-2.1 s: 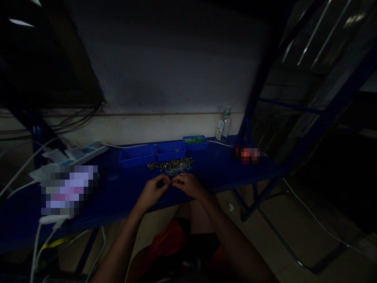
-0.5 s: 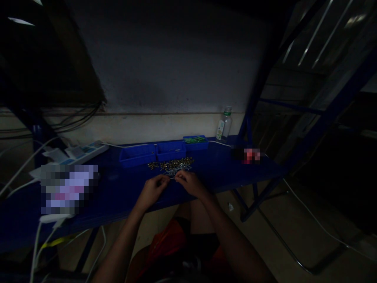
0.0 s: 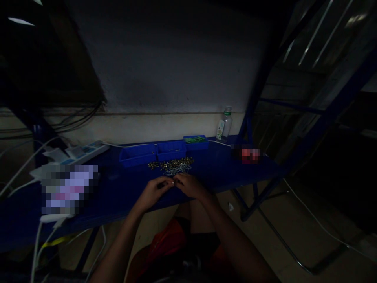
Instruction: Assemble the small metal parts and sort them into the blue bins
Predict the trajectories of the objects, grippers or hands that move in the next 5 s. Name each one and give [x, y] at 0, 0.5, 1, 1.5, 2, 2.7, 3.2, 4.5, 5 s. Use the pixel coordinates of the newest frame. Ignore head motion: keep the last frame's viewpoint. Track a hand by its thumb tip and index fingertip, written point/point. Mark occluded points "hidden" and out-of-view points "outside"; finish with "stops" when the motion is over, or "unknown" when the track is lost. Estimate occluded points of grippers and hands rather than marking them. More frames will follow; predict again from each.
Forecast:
thin silver metal pin assembly: [174, 183] [175, 182] [174, 183] [173, 178] [172, 181] [171, 180] [173, 179] [173, 175] [173, 179]

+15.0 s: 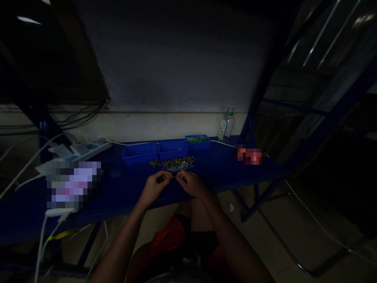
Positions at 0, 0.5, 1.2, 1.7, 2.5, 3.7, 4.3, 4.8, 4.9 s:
thin silver metal pin assembly: hidden hidden hidden hidden [189, 169] [173, 178] stops
left hand: [171, 178]/[172, 178] [172, 181]/[174, 181] [173, 180]/[175, 179] [174, 183]/[177, 183] [172, 152]/[170, 150] [172, 181]/[175, 182] stops
right hand: [178, 179]/[177, 179] [180, 176]/[178, 177] [176, 182]/[177, 182] [180, 175]/[179, 176] [189, 171]/[189, 168] [175, 178]/[175, 180] [177, 178]/[174, 175] [175, 182]/[175, 180] [176, 181]/[174, 181]

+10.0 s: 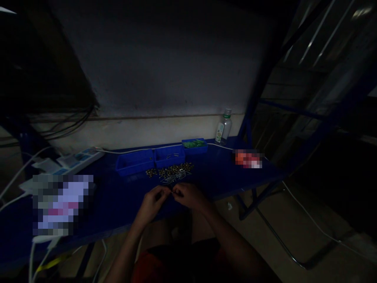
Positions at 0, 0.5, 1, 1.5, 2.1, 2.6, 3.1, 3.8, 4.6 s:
thin silver metal pin: hidden hidden hidden hidden [179, 182] [178, 182] [176, 184] [172, 193] [174, 191]
left hand: [170, 192]/[171, 193] [171, 194]/[172, 195] [165, 154]/[161, 151] [141, 183]/[141, 179] [154, 179]/[156, 177] [152, 177]/[152, 174] [162, 187]/[163, 181] [172, 196]/[173, 192] [172, 194]/[175, 194]
right hand: [176, 194]/[174, 194] [177, 188]/[175, 188] [180, 184]/[179, 180] [180, 187]/[177, 183] [180, 186]/[178, 184] [179, 186]/[177, 185] [178, 188]/[177, 186] [175, 194]/[175, 195] [176, 192]/[176, 193]

